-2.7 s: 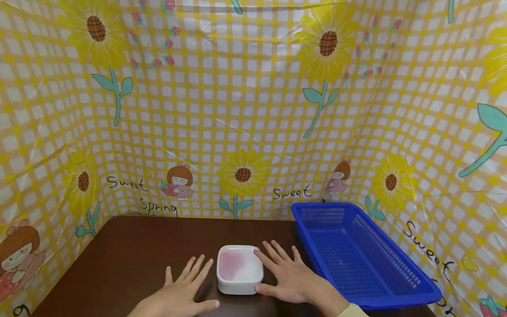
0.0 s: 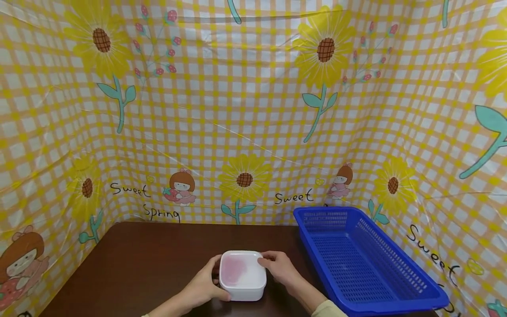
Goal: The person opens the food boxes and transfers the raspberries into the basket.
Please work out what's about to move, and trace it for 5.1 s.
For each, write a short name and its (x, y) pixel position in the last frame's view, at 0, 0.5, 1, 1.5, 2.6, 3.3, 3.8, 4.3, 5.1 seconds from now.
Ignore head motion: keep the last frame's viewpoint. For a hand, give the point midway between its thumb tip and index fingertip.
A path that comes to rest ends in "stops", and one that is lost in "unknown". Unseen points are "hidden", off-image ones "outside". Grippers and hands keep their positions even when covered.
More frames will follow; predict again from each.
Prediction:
translucent plastic lid: (242, 269) (242, 270) (243, 269) (243, 269) (243, 268) (242, 267) (242, 264) (243, 262) (249, 261)
right hand: (271, 255) (271, 256) (270, 257) (271, 256) (273, 252) (271, 250) (272, 247) (272, 246) (277, 240)

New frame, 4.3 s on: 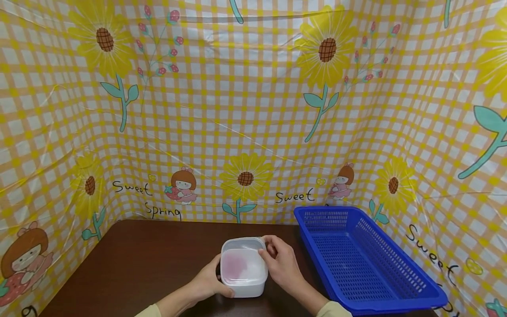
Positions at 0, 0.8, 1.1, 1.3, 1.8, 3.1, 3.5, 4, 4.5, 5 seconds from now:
translucent plastic lid: (244, 260) (250, 259) (254, 235) (251, 234) (242, 229) (241, 237) stops
right hand: (273, 244) (278, 238) (280, 228) (277, 223) (268, 222) (269, 240) (271, 244) (272, 242) (270, 238) (265, 242)

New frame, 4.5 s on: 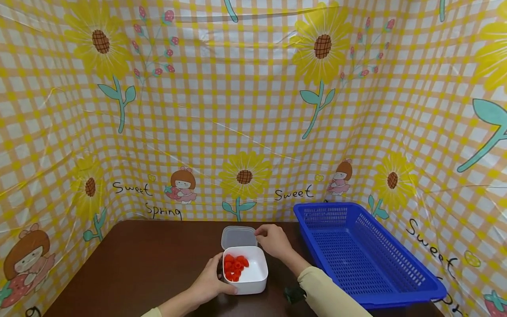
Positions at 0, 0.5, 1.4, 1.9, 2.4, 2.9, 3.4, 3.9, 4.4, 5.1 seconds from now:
right hand: (269, 235) (264, 239) (251, 245) (247, 248) (245, 252) (244, 253) (243, 255) stops

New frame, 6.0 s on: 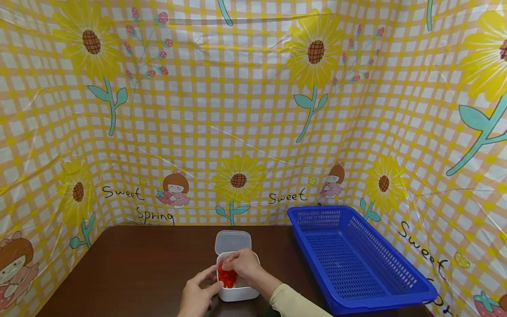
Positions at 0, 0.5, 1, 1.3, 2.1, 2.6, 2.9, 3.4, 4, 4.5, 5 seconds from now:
red raspberry: hidden hidden hidden hidden hidden hidden hidden hidden (222, 264) (224, 261) (232, 253)
right hand: (237, 265) (237, 262) (239, 263) (238, 263) (238, 265) (237, 265) (238, 265) (237, 263) (238, 264) (239, 260) (247, 253)

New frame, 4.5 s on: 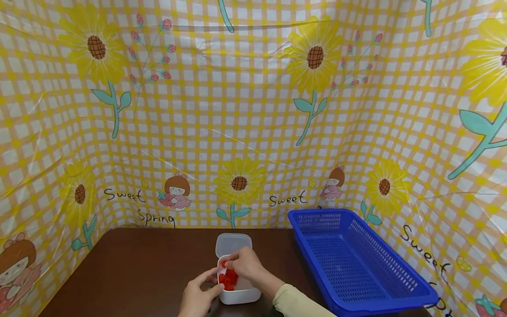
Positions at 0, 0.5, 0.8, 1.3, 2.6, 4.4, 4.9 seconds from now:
red raspberry: (224, 263) (233, 255) (240, 245) (255, 235) (300, 215) hidden (337, 250)
right hand: (240, 263) (247, 255) (255, 246) (270, 235) (314, 214) unknown

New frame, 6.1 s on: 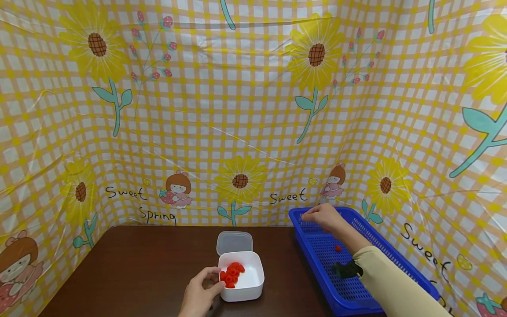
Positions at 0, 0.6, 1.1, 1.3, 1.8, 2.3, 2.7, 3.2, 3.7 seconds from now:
right hand: (314, 216) (295, 220) (283, 226) (277, 230) (264, 241) (249, 250) (241, 256) (237, 260) (238, 260)

